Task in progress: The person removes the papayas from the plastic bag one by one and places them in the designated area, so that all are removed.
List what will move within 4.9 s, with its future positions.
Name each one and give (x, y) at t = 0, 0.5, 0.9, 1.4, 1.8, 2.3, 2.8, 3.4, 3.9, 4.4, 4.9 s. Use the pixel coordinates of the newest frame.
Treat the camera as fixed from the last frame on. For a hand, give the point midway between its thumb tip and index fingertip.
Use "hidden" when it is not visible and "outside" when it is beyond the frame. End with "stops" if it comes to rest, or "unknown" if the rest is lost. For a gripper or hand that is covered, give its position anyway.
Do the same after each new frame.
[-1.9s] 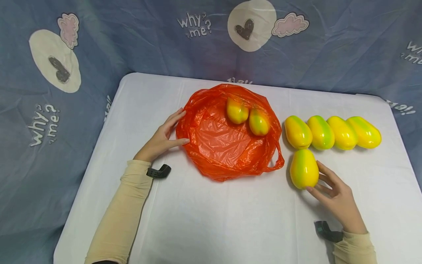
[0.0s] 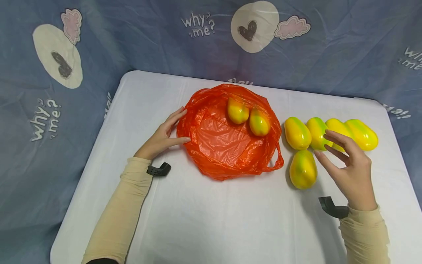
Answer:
yellow-green papaya: (238, 110) (238, 110) (238, 110) (238, 110) (238, 110) (238, 110) (237, 109) (233, 110) (223, 111) stops
right hand: (312, 144) (284, 130) (264, 127) (243, 119) (233, 115) (227, 111) (229, 106) (223, 108) (219, 112) stops

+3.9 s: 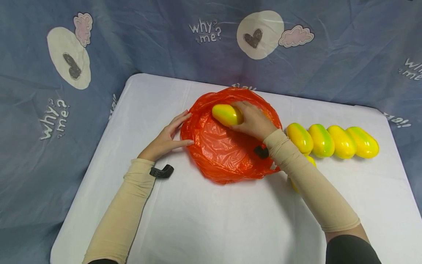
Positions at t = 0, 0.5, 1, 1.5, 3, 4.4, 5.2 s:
yellow-green papaya: (227, 115) (226, 116) (227, 115) (228, 116) (264, 116) (320, 134) (337, 153)
right hand: (223, 115) (220, 115) (221, 116) (222, 117) (259, 118) (317, 139) (335, 158)

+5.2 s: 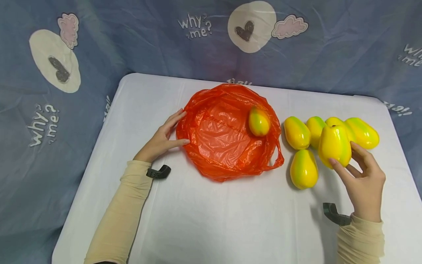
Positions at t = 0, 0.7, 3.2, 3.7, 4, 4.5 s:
yellow-green papaya: (335, 147) (337, 163) (329, 168) stops
right hand: (333, 151) (333, 166) (326, 171) (328, 171) (336, 167) (333, 154)

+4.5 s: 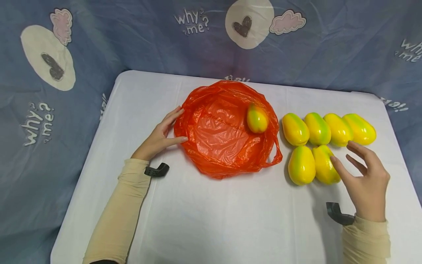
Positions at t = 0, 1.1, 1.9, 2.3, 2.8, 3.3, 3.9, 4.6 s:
yellow-green papaya: (257, 119) (257, 119) (257, 119) (255, 117) (253, 118) (251, 118) (250, 118) (246, 120)
right hand: (331, 151) (266, 123) (239, 120) (239, 117) (240, 113) (240, 116) (239, 119) (234, 120)

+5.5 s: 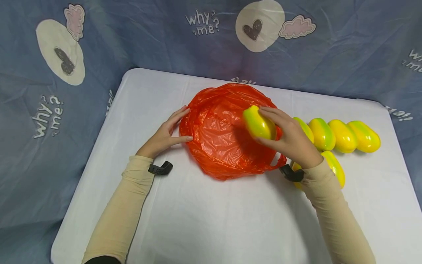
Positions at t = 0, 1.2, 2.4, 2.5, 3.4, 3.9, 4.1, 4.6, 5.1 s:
yellow-green papaya: (260, 125) (283, 131) (316, 144) (321, 145) (350, 151) (359, 156) (360, 158) (360, 167) (357, 171)
right hand: (250, 125) (275, 134) (310, 145) (315, 147) (347, 153) (355, 155) (355, 158) (356, 167) (351, 171)

